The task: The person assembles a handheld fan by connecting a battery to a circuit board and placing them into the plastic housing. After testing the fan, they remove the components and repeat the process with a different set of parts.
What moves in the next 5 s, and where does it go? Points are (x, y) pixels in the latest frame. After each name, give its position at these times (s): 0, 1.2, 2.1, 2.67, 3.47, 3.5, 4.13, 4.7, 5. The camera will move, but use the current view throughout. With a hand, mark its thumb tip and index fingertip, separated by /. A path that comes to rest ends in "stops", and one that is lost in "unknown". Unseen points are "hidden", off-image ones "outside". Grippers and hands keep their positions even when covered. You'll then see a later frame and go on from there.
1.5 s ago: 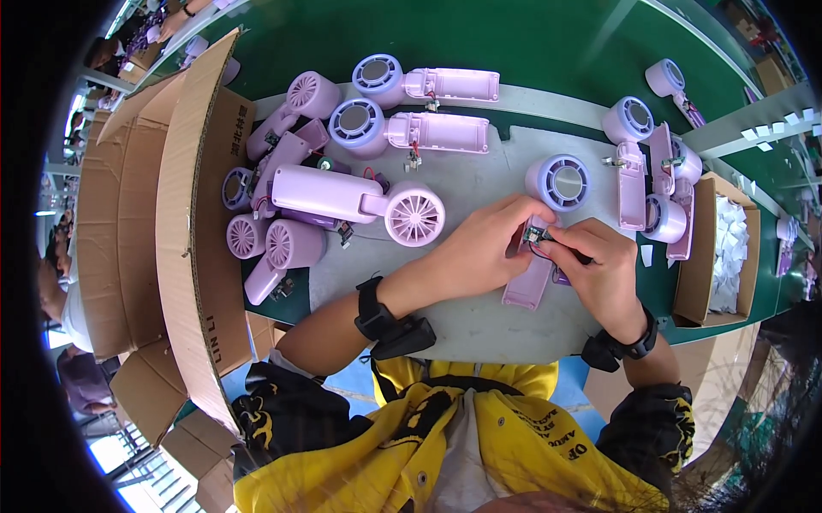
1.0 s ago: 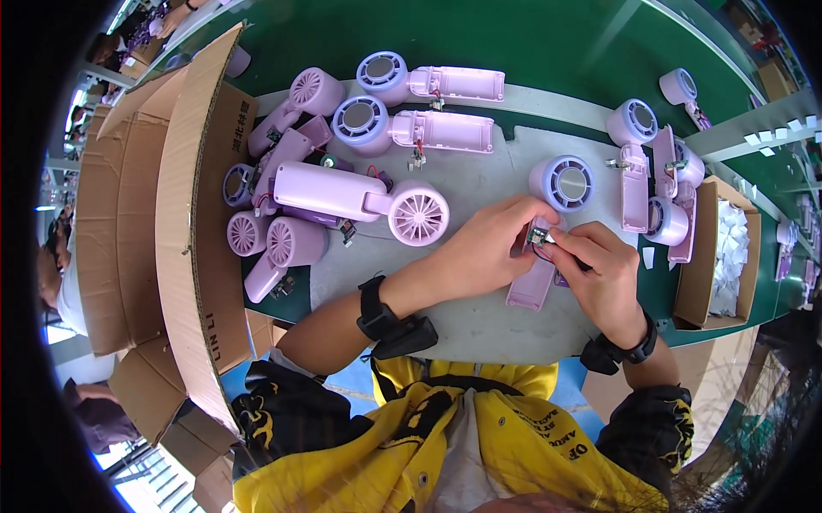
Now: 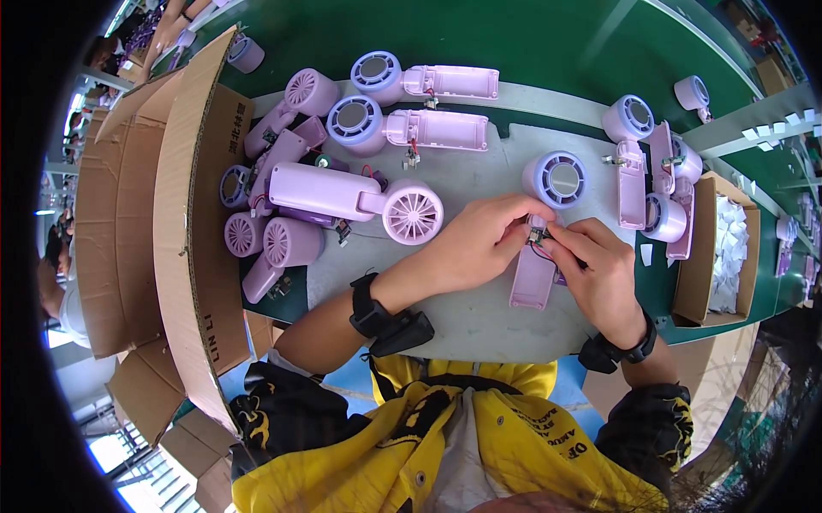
purple battery pack: (561, 274) (574, 252) (575, 249) (576, 246) (584, 257) (586, 260) (585, 294) (574, 293) (561, 280)
small green circuit board: (538, 235) (540, 235) (545, 231) (542, 225) (551, 227) (550, 227) (554, 229) (557, 231) (558, 236)
left hand: (527, 231)/(546, 217) (520, 247)/(556, 228) (529, 241)/(558, 220) (531, 235)/(557, 214) (537, 238)/(564, 217) (537, 238)/(565, 216) (544, 242)/(569, 219) stops
right hand: (549, 249)/(552, 227) (571, 260)/(576, 242) (589, 269)/(594, 265) (593, 252)/(595, 247) (579, 271)/(578, 237) (579, 273)/(577, 239) (589, 340)/(576, 245) (576, 339)/(569, 258) (563, 318)/(564, 256)

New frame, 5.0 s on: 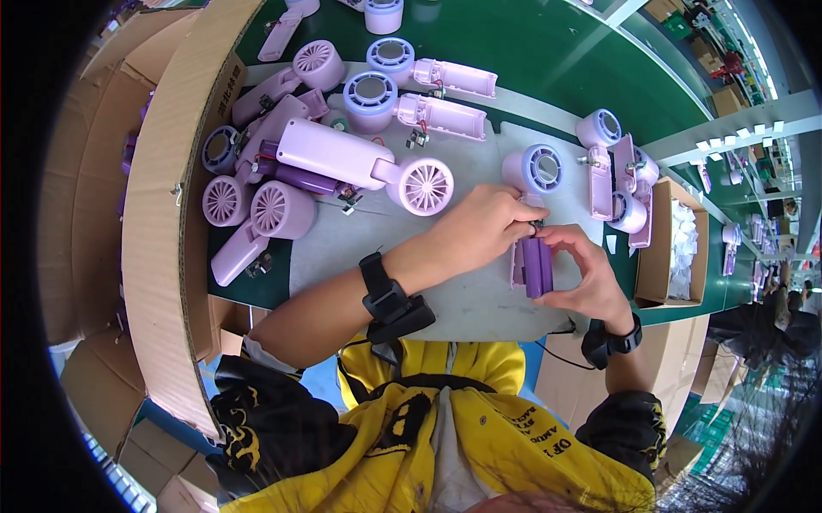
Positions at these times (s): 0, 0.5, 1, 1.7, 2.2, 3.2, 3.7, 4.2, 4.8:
lilac fan with open handle: (532, 205) (531, 206) (532, 207) (532, 207) (536, 209) (532, 203) (534, 204) (558, 138) (611, 75)
purple battery pack: (537, 267) (530, 264) (531, 262) (531, 262) (531, 262) (524, 257) (526, 259) (552, 170) hidden
left hand: (524, 231)/(541, 213) (519, 229)/(540, 213) (525, 225)/(542, 215) (522, 227)/(544, 216) (529, 245)/(549, 218) (526, 258)/(549, 216) (527, 255)/(551, 215) (541, 237)/(551, 167) (561, 232)/(572, 190)
right hand: (538, 303)/(540, 243) (530, 298)/(535, 248) (538, 296)/(541, 257) (539, 296)/(542, 266) (538, 297)/(555, 280) (530, 233)/(539, 226) (544, 268)/(542, 237) (546, 199)/(564, 149) (576, 64)/(573, 50)

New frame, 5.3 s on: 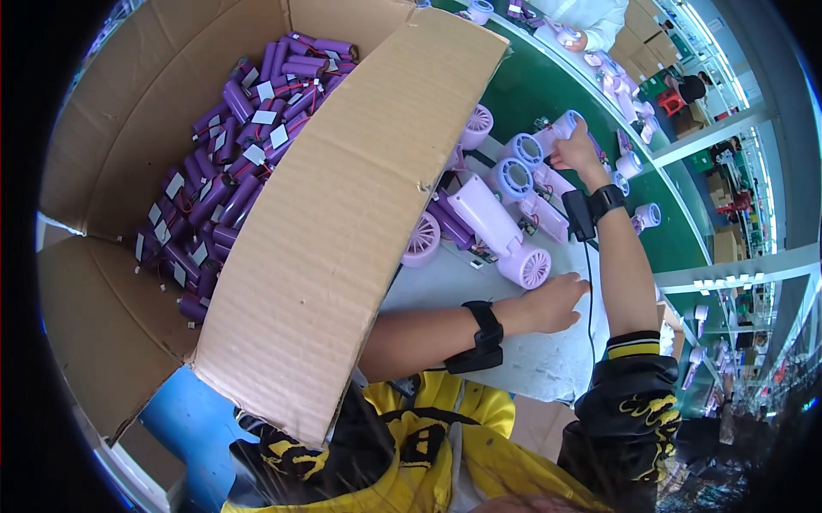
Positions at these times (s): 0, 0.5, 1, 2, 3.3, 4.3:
lilac fan with open handle: (559, 132) (621, 242) (593, 305) (586, 307) (579, 287) (576, 289)
purple battery pack: hidden hidden hidden (588, 200) (559, 321) (556, 324)
left hand: (571, 317)/(586, 290) (587, 310)/(589, 287) (568, 318)/(581, 301) (558, 315)/(571, 306) (532, 319)/(544, 299) (531, 302)/(549, 306)
right hand: (554, 136)/(574, 117) (636, 261)/(652, 227) (608, 303)/(609, 276) (670, 196)/(645, 174) (542, 313)/(551, 303) (543, 316)/(549, 310)

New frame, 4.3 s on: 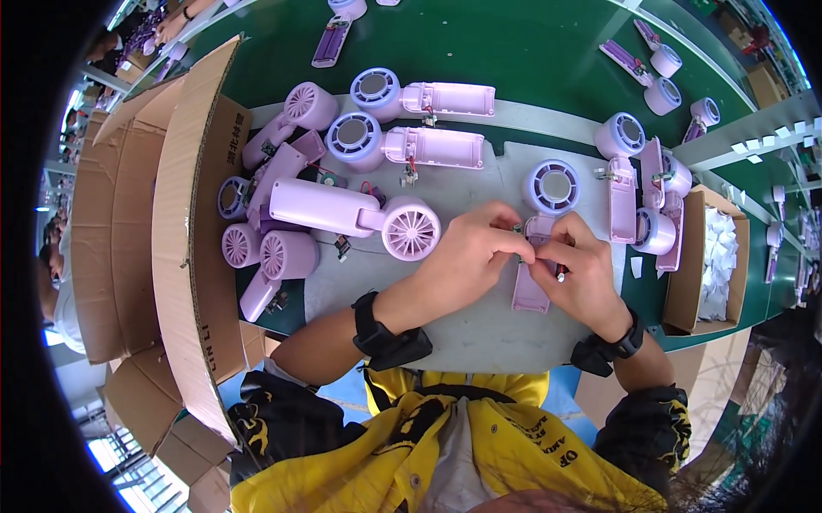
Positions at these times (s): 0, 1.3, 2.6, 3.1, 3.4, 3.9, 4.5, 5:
purple battery pack: (552, 267) (557, 265) hidden hidden hidden (553, 285) stops
small green circuit board: (519, 231) (525, 231) (517, 241) (523, 236) (529, 237) (538, 238) (543, 238) (544, 242)
left hand: (504, 251)/(525, 251) (532, 263)/(527, 252) (513, 261)/(527, 239) (516, 255)/(527, 229) (514, 254)/(537, 222) (520, 255)/(537, 223) (518, 254)/(535, 230) (518, 258)/(534, 235)
right hand: (533, 261)/(536, 253) (537, 264)/(541, 248) (538, 265)/(536, 260) (540, 265)/(537, 260) (536, 266)/(538, 262) (538, 253)/(544, 228) (540, 253)/(549, 227) (540, 256)/(542, 228)

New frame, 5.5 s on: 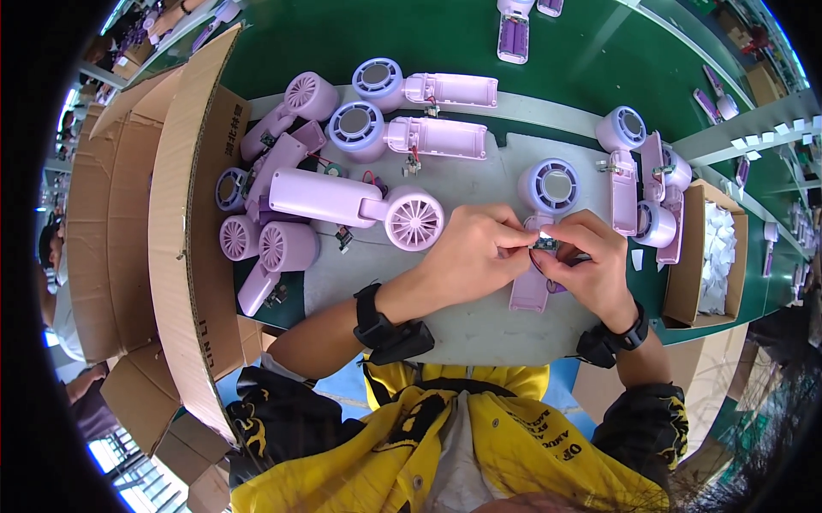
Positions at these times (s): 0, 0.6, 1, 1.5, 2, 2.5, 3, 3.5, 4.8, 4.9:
purple battery pack: (557, 283) (551, 278) (545, 278) (543, 280) (546, 278) (546, 280) (549, 279) (552, 280) (556, 277) (567, 253)
small green circuit board: (545, 242) (536, 229) (531, 231) (530, 237) (531, 236) (535, 235) (537, 234) (535, 234) (542, 239) (539, 231)
left hand: (520, 257)/(535, 237) (519, 245)/(533, 212) (513, 248)/(534, 215) (515, 249)/(539, 220) (514, 249)/(539, 220) (513, 248)/(537, 220) (517, 247)/(539, 219) (517, 247)/(540, 221) (521, 241)/(547, 229) (518, 235)/(544, 222)

